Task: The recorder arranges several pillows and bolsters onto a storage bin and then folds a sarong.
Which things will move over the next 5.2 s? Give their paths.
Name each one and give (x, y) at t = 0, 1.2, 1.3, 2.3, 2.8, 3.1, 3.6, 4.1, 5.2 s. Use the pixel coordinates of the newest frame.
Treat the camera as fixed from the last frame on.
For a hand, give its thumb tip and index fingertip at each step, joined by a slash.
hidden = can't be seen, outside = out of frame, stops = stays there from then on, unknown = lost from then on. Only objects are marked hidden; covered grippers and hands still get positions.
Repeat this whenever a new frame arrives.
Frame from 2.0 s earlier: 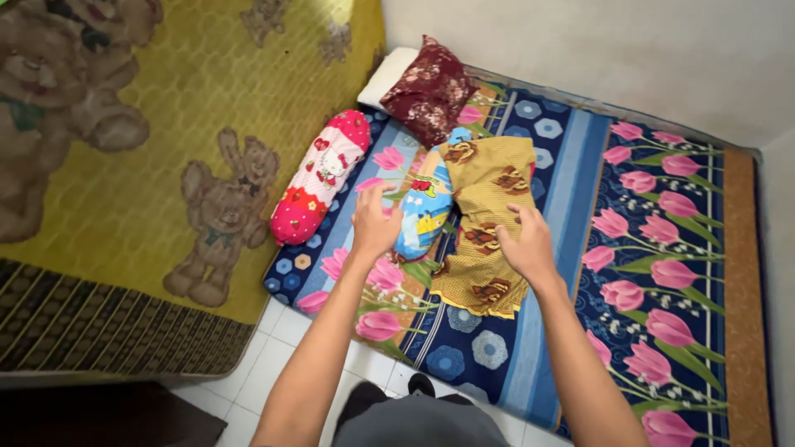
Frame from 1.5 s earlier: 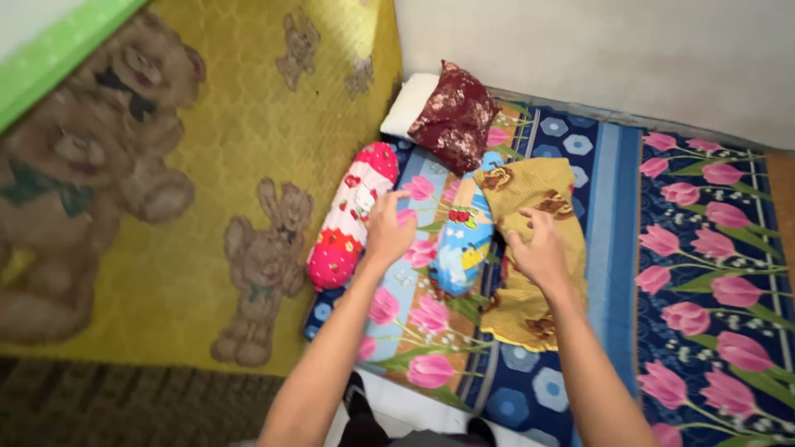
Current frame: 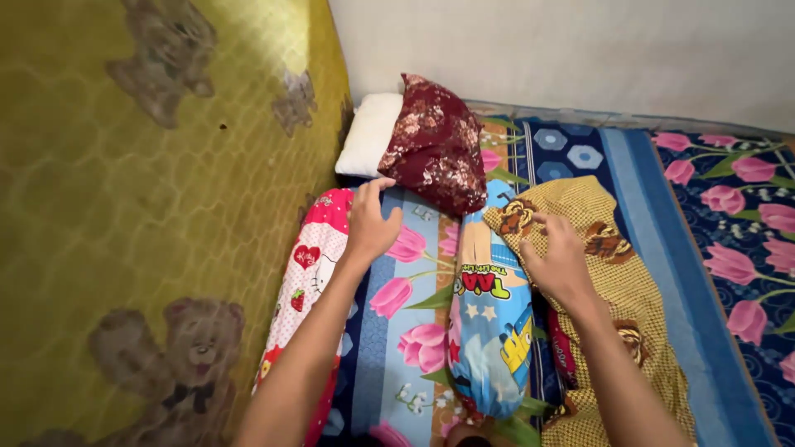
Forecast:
maroon floral pillow: (435, 145) (435, 145) (435, 145) (435, 145) (403, 156) (402, 181) (411, 198) (456, 173) (485, 202)
left hand: (394, 212)/(388, 184) (383, 149)/(377, 134) (378, 148)/(373, 131) (354, 134)/(357, 127) (362, 147)/(378, 150) (354, 128)/(370, 138) (392, 163)/(398, 165) (431, 166)/(437, 166) (447, 153)/(417, 109)
right hand: (524, 245)/(535, 217) (452, 155)/(457, 140) (444, 154)/(450, 138) (408, 155)/(415, 158) (408, 159)/(399, 166) (405, 167)/(414, 174) (426, 171)/(434, 174) (510, 169)/(498, 169) (595, 161)/(644, 141)

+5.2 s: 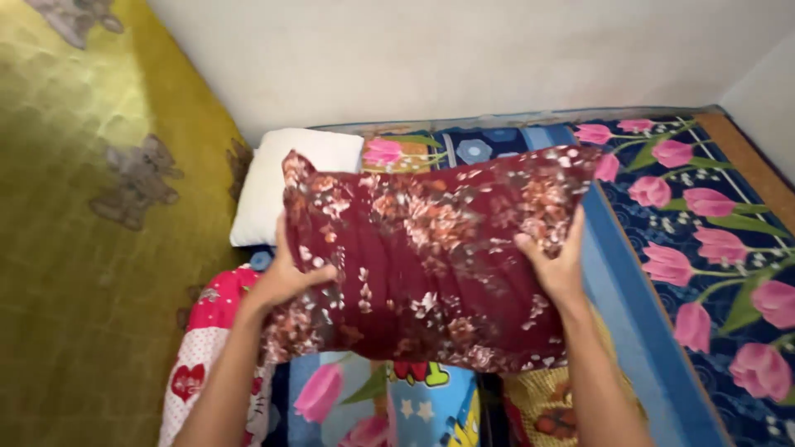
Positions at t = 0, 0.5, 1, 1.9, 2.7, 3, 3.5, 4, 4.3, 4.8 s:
maroon floral pillow: (431, 261) (438, 276) (491, 316) outside outside outside outside outside outside outside
left hand: (326, 271)/(284, 214) (376, 271)/(345, 199) (429, 285)/(422, 203) (672, 416)/(686, 314) outside outside outside outside outside outside
right hand: (519, 238)/(574, 200) (483, 282)/(564, 228) (550, 336)/(661, 304) outside outside outside outside outside outside outside

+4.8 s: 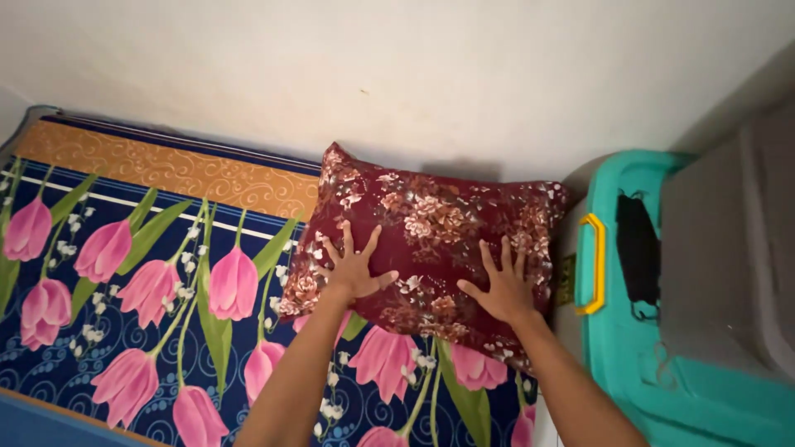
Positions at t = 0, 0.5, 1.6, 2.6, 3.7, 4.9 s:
left hand: (401, 279)/(379, 229) (403, 271)/(385, 228) (389, 284)/(380, 241) (169, 396)/(115, 367) outside outside
right hand: (459, 286)/(484, 241) (455, 277)/(475, 240) (455, 279)/(476, 237) (311, 352)/(306, 315) outside outside

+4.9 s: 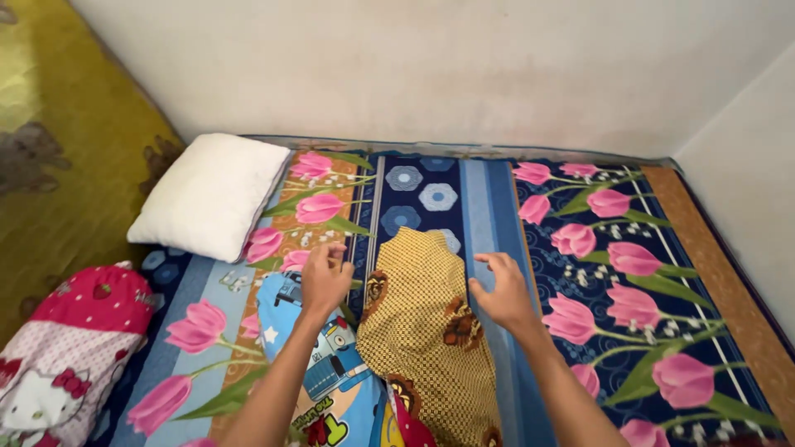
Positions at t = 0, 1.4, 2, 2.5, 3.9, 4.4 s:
white pillow: (214, 196) (214, 196) (151, 106) (109, 136) (149, 116) (266, 121)
left hand: (346, 264)/(340, 249) (218, 205)/(207, 198) (242, 201)/(236, 208) (166, 280)/(156, 270) (180, 183)/(181, 171) (258, 160)/(261, 148)
right hand: (472, 281)/(477, 256) (259, 195)/(262, 182) (242, 194)/(251, 190) (202, 196)/(202, 165) (253, 171)/(277, 157) (335, 170)/(372, 181)

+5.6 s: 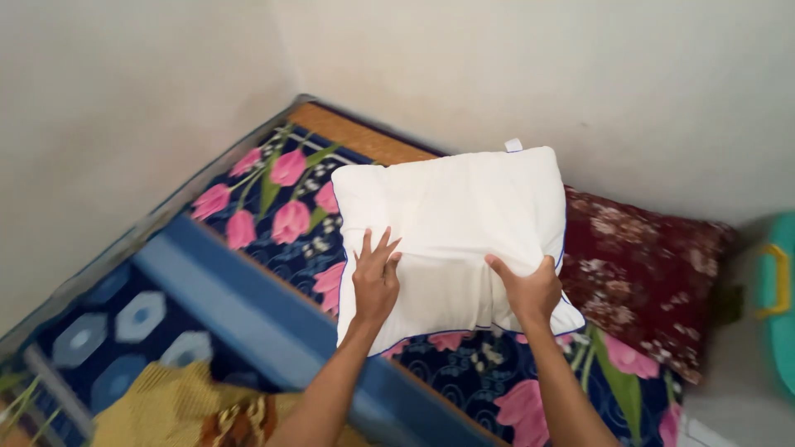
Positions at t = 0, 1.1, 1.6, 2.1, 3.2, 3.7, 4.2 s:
white pillow: (453, 242) (596, 213) (609, 224) stops
left hand: (397, 253)/(401, 242) (575, 225)/(568, 196) (568, 228)/(566, 200) (549, 253)/(562, 217) (211, 406)/(162, 396) outside outside
right hand: (487, 260)/(536, 268) (592, 251)/(628, 223) (580, 255)/(616, 231) (593, 265)/(624, 237) (318, 330)/(307, 297) outside/(207, 443) outside

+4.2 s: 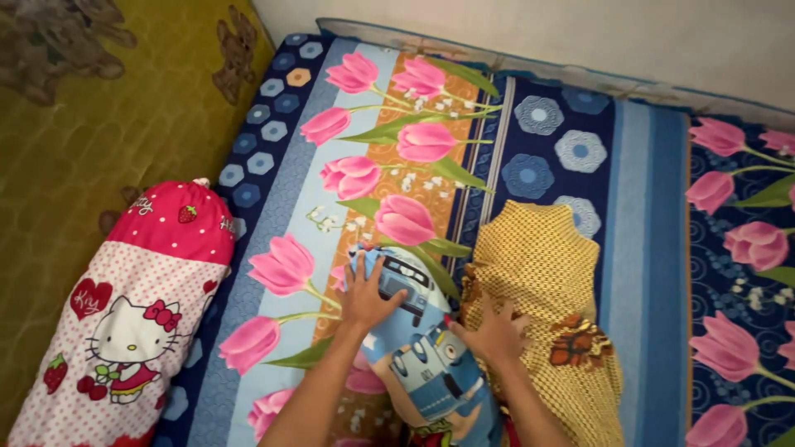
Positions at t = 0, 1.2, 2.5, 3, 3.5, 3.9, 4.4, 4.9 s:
pink Hello Kitty bolster: (124, 329) outside (99, 299) (391, 234) (688, 427) outside outside hidden
left hand: (405, 295)/(382, 257) (155, 276)/(92, 230) (144, 290)/(121, 266) (394, 231)/(402, 214) (651, 415)/(690, 412) outside outside unknown
right hand: (448, 328)/(486, 292) (167, 247)/(109, 219) (265, 236)/(247, 212) (556, 306)/(568, 274) outside outside unknown

